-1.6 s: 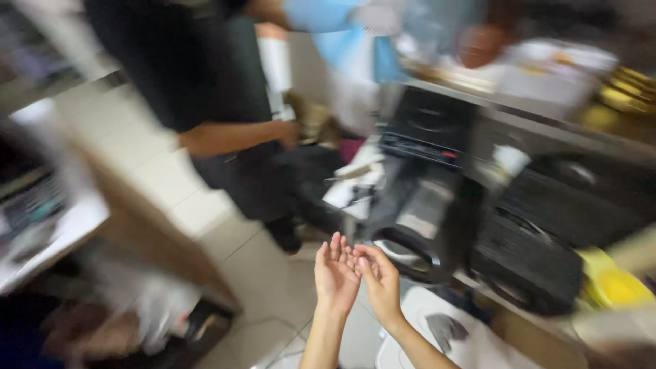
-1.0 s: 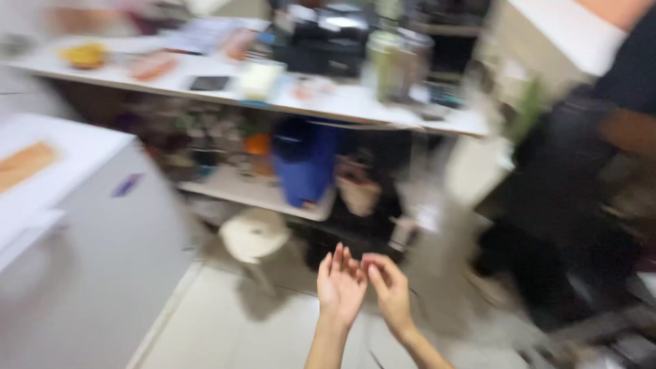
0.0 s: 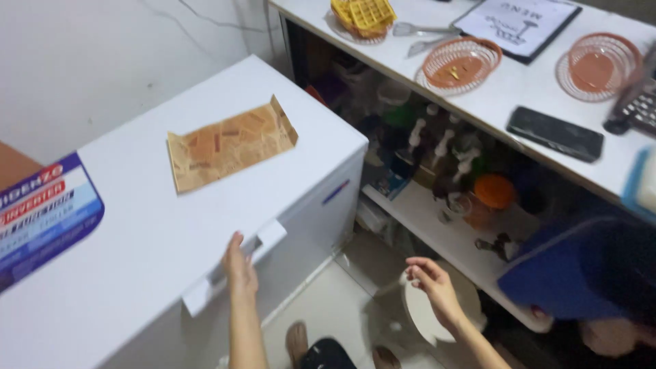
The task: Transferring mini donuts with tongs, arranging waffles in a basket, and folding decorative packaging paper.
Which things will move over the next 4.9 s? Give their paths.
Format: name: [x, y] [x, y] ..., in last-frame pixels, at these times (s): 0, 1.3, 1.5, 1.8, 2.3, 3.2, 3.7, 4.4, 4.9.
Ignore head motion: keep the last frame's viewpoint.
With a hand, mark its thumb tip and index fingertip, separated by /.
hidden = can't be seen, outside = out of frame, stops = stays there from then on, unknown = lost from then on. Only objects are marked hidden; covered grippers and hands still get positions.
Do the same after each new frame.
grease-stained brown printed paper: [232, 145] outside outside outside outside outside outside outside outside
left hand: [239, 237]/[238, 232] outside/[502, 364] outside outside outside outside outside outside outside
right hand: [417, 266]/[411, 261] outside outside outside outside outside outside outside outside

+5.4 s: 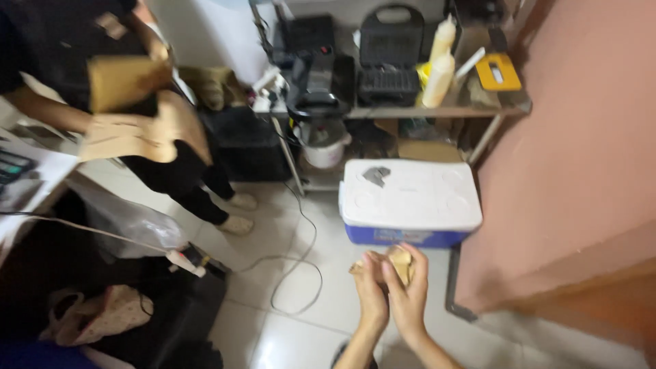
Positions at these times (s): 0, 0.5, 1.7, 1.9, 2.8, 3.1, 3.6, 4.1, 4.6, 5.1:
grease-stained brown printed paper: [393, 265] [381, 278] [392, 131] [379, 93] hidden hidden hidden hidden hidden hidden
clean brown newsprint-pattern paper sheet: hidden [132, 196] [132, 196] [132, 196] [166, 138] [183, 259] outside outside outside hidden
left hand: [364, 255]/[381, 264] [370, 247]/[389, 256] [323, 203]/[328, 200] [309, 203]/[311, 199] [203, 211]/[209, 213] [218, 347]/[216, 341] outside outside unknown
right hand: [385, 265]/[401, 247] [373, 257]/[383, 269] [396, 137]/[410, 121] [381, 113]/[391, 100] [250, 185]/[248, 175] [279, 265]/[280, 269] outside outside outside outside

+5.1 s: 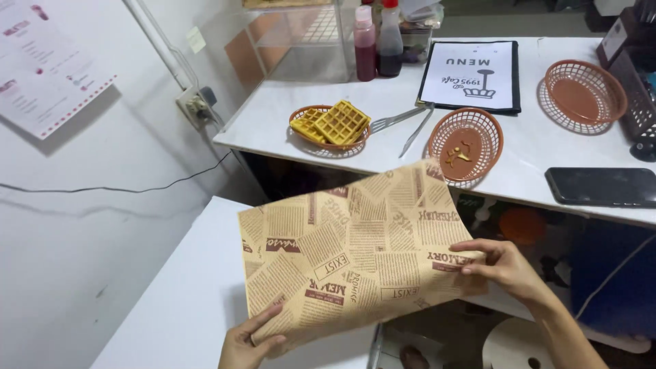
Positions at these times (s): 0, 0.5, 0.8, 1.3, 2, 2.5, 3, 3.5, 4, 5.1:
clean brown newsprint-pattern paper sheet: [354, 251] [304, 240] [292, 274] [278, 270] [289, 284] [282, 287] [284, 286] [284, 290] stops
left hand: [281, 335]/[279, 305] [221, 326]/[214, 312] [258, 360]/[249, 347] [235, 351]/[231, 345] [256, 347]/[248, 363] [248, 357]/[246, 367] [250, 354]/[242, 354] [330, 277]/[315, 263] [281, 324]/[255, 316] outside
right hand: [463, 269]/[452, 248] [411, 228]/[409, 217] [377, 260]/[371, 252] [353, 237]/[346, 231] [342, 258]/[352, 249] [338, 255]/[333, 252] [338, 256]/[332, 253] [337, 258]/[332, 254] [338, 259]/[332, 255] [343, 257]/[333, 254]

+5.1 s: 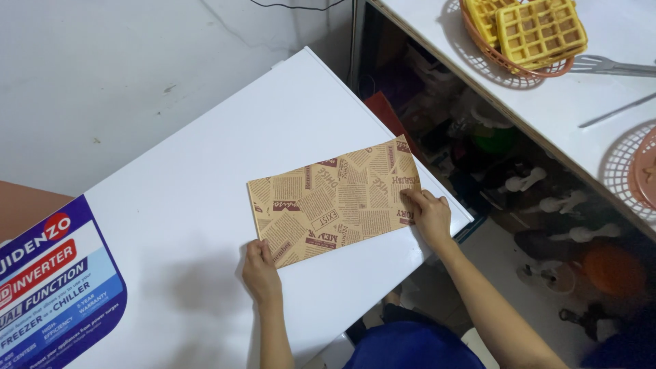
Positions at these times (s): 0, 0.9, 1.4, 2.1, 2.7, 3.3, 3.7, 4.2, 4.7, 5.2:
left hand: [265, 243]/[262, 247] [363, 220]/[354, 197] [283, 240]/[273, 219] [283, 239]/[274, 217] [362, 253]/[350, 224] [377, 234]/[377, 210] [378, 233]/[375, 207] [382, 230]/[367, 203] [389, 230]/[363, 202] [389, 230]/[364, 202]
right hand: [414, 203]/[405, 193] [411, 204]/[401, 193] [406, 200]/[401, 191] [410, 238]/[427, 198] [411, 222]/[418, 199] [413, 203]/[421, 182] [403, 205]/[411, 189] [413, 209]/[423, 215] [416, 214]/[429, 206] [406, 263]/[419, 227]

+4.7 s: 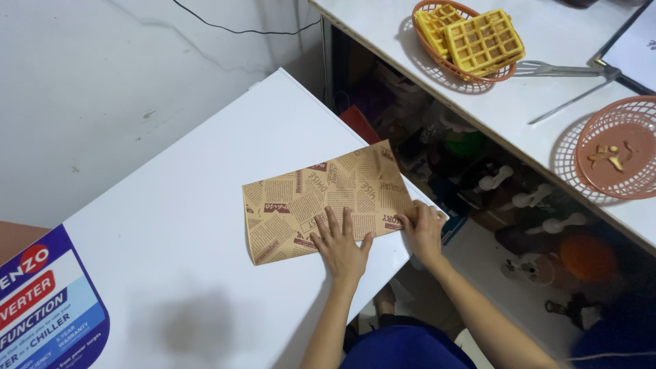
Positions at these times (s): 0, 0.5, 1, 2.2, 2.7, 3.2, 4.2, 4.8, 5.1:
clean brown newsprint-pattern paper sheet: [326, 202] [328, 203] [333, 205] [347, 209] [346, 206] [336, 215] [333, 160] outside outside
left hand: [372, 232]/[345, 207] [373, 233]/[346, 207] [318, 245]/[286, 223] [347, 268]/[337, 240] [373, 264]/[363, 236] [271, 293]/[259, 274] [304, 219]/[281, 198] outside outside
right hand: [398, 215]/[410, 206] [391, 264]/[402, 227] [397, 259]/[412, 226] [418, 251]/[435, 220] [374, 266]/[381, 234] [399, 232]/[411, 210] [453, 207]/[462, 179] [654, 17]/outside outside

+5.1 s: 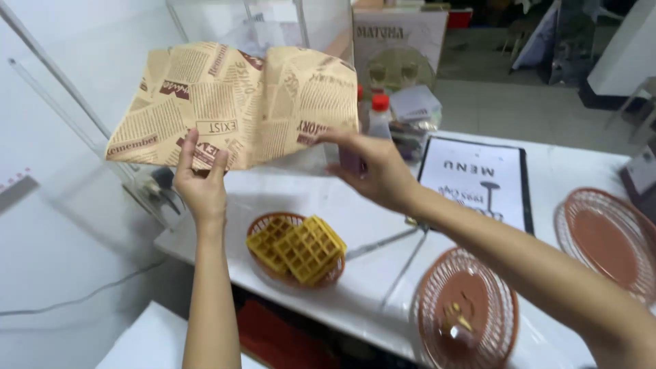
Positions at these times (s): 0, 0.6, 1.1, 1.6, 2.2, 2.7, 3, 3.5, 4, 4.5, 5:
clean brown newsprint-pattern paper sheet: [244, 108] [230, 75] [225, 63] [230, 46] [234, 47] [249, 32] [254, 34] [253, 22] [256, 29] stops
left hand: [226, 153]/[195, 132] [205, 100]/[191, 84] [216, 93]/[193, 72] [208, 59]/[180, 37] [192, 68]/[195, 55] [212, 46]/[213, 35] [215, 53]/[213, 45] [215, 54]/[214, 40] [218, 60]/[221, 39] [217, 59]/[221, 33] [222, 61]/[227, 38]
right hand: [328, 176]/[317, 141] [274, 124]/[266, 107] [268, 80]/[256, 72] [256, 71]/[247, 53] [263, 60]/[253, 47] [289, 52]/[282, 33] [295, 52]/[301, 54] [306, 54]/[312, 42] [313, 53]/[306, 31] [274, 48]/[276, 30] [273, 63]/[298, 32]

